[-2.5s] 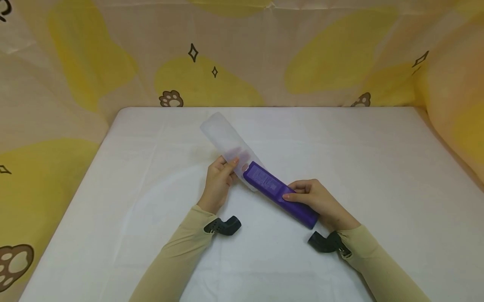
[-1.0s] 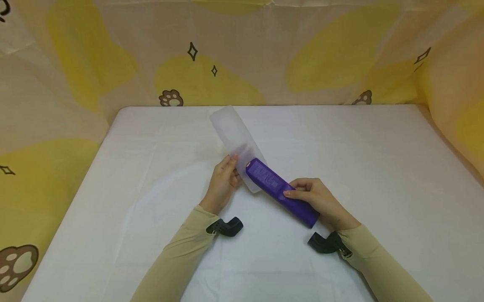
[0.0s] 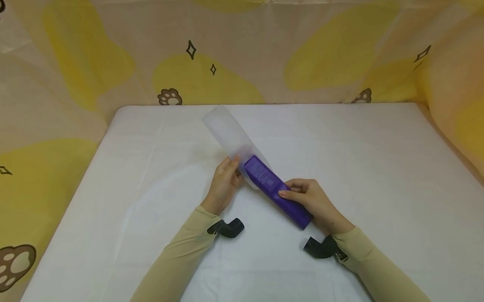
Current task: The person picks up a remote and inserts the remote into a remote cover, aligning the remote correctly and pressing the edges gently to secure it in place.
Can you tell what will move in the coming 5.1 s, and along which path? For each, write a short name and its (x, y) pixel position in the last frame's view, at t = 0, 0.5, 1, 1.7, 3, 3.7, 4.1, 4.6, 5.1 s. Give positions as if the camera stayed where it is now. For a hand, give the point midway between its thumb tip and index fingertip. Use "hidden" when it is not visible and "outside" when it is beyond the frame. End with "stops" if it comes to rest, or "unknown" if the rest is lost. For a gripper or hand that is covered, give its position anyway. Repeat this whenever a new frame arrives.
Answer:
translucent remote cover: (235, 145) (235, 145) (237, 144) (241, 145) (245, 147) (240, 151) stops
purple remote: (278, 191) (275, 191) (275, 191) (276, 191) (274, 188) (271, 191) (271, 190) (266, 187) (268, 186)
left hand: (240, 156) (241, 158) (244, 159) (248, 161) (255, 162) (252, 165) (251, 163) (246, 161) (249, 160)

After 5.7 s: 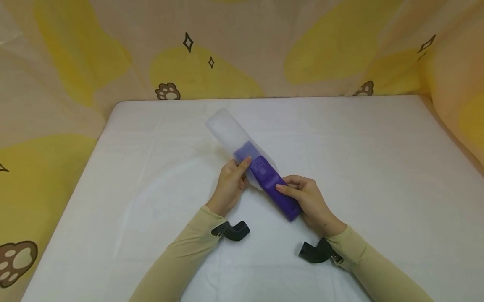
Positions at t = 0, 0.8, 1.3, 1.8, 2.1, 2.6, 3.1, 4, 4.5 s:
purple remote: (268, 180) (268, 179) (265, 178) (259, 174) (259, 174) (259, 174) (259, 174) (261, 175) hidden

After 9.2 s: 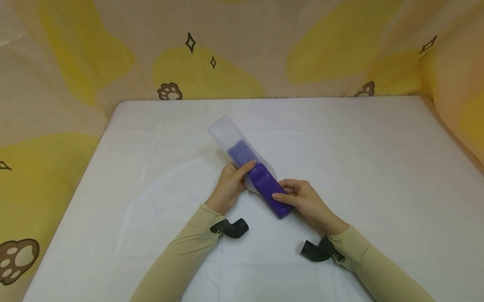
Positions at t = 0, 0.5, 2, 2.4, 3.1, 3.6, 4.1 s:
translucent remote cover: (240, 151) (241, 151) (242, 150) (239, 150) (231, 146) stops
purple remote: (261, 177) (261, 177) (263, 175) (261, 174) (252, 169) stops
left hand: (252, 163) (252, 163) (254, 163) (252, 163) (242, 157) (244, 159) (247, 161)

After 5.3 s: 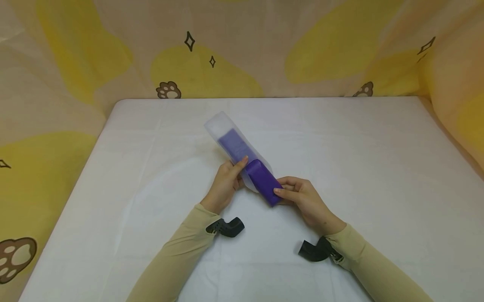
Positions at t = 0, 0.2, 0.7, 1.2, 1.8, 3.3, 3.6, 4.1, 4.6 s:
right hand: (270, 189) (270, 189) (271, 188) (271, 188) (270, 187) (269, 192) (264, 197) stops

